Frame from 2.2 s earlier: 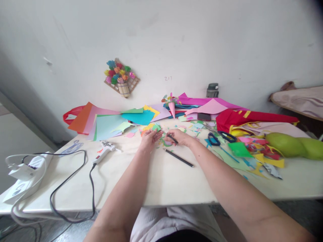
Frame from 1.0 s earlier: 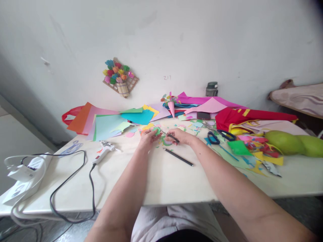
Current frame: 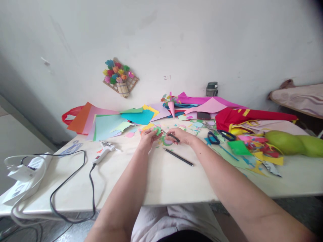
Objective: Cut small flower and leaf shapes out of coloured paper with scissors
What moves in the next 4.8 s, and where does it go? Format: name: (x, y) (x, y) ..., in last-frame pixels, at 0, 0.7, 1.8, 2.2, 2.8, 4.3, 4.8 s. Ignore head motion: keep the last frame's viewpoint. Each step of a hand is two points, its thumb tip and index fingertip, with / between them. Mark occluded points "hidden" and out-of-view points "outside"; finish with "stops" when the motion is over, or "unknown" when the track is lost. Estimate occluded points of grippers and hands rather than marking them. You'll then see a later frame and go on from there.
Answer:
black-handled scissors: (169, 135) (168, 135) (169, 135) (169, 135) (169, 134) (172, 126) (171, 127)
right hand: (166, 139)/(167, 139) (167, 138)/(170, 139) (168, 138)/(170, 139) (168, 138)/(170, 139) (167, 138)/(170, 139) (168, 131)/(168, 126) (167, 132)/(168, 126)

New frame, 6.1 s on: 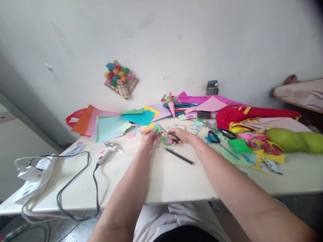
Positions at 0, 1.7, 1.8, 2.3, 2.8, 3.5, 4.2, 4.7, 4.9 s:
black-handled scissors: (170, 133) (170, 134) (170, 134) (171, 127) (173, 124) (175, 122) (175, 123) (173, 125) (172, 126)
small green paper piece: (157, 130) (158, 131) (158, 130) (160, 129) (162, 129) (163, 132) stops
left hand: (159, 129)/(155, 132) (158, 130)/(154, 133) (158, 130)/(155, 132) (160, 129)/(159, 129) (162, 131)/(160, 131) (163, 132)/(162, 131) (162, 131)/(159, 133) stops
right hand: (165, 138)/(169, 139) (167, 138)/(171, 139) (166, 138)/(170, 138) (164, 133)/(166, 127) (167, 130)/(169, 124) (168, 127)/(170, 123) (166, 127)/(171, 123) (169, 130)/(169, 124) (168, 131)/(168, 125)

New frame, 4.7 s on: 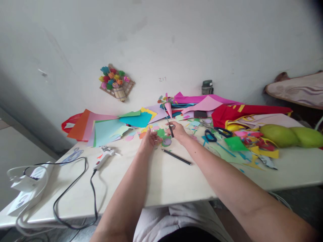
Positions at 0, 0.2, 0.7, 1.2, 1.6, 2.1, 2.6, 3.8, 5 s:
black-handled scissors: (170, 126) (169, 127) (170, 126) (169, 128) (168, 129) (166, 134) stops
left hand: (153, 127)/(157, 133) (160, 133)/(158, 135) (158, 133)/(154, 136) (161, 135)/(156, 137) (159, 133)/(157, 136) stops
right hand: (166, 131)/(166, 125) (165, 132)/(165, 127) (164, 131)/(166, 126) (165, 132)/(165, 126) (161, 135)/(164, 130) (161, 141)/(164, 140) stops

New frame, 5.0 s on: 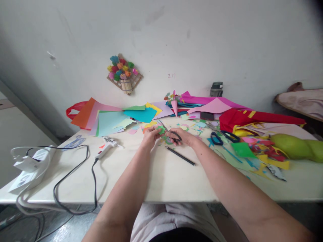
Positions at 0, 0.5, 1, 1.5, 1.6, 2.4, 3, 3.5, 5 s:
black-handled scissors: (171, 132) (174, 124) (173, 126) (171, 128) (170, 127) (172, 132) (172, 132) (172, 133) (172, 128)
right hand: (165, 136)/(170, 139) (168, 131)/(170, 126) (169, 131)/(169, 124) (166, 132)/(166, 126) (166, 132)/(167, 125) (167, 135)/(173, 139) (167, 137)/(173, 139) (168, 137)/(173, 139) (169, 134)/(170, 132)

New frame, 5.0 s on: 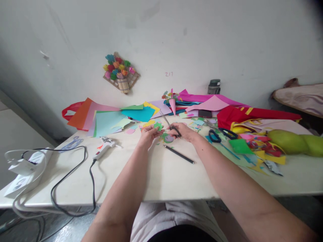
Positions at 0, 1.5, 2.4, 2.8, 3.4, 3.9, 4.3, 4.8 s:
small green paper piece: (158, 126) (162, 130) (162, 130) (164, 133) (163, 133) (162, 130) stops
left hand: (160, 127)/(158, 128) (164, 132)/(161, 133) (164, 132)/(161, 132) (165, 133)/(162, 134) (164, 131)/(161, 132) (162, 128)/(159, 130) (160, 127)/(157, 130) (159, 127)/(156, 131)
right hand: (167, 133)/(168, 130) (168, 131)/(166, 125) (169, 131)/(167, 124) (168, 130)/(167, 123) (168, 130)/(166, 123) (164, 132)/(167, 130) (162, 135)/(167, 135) (163, 135)/(167, 136)

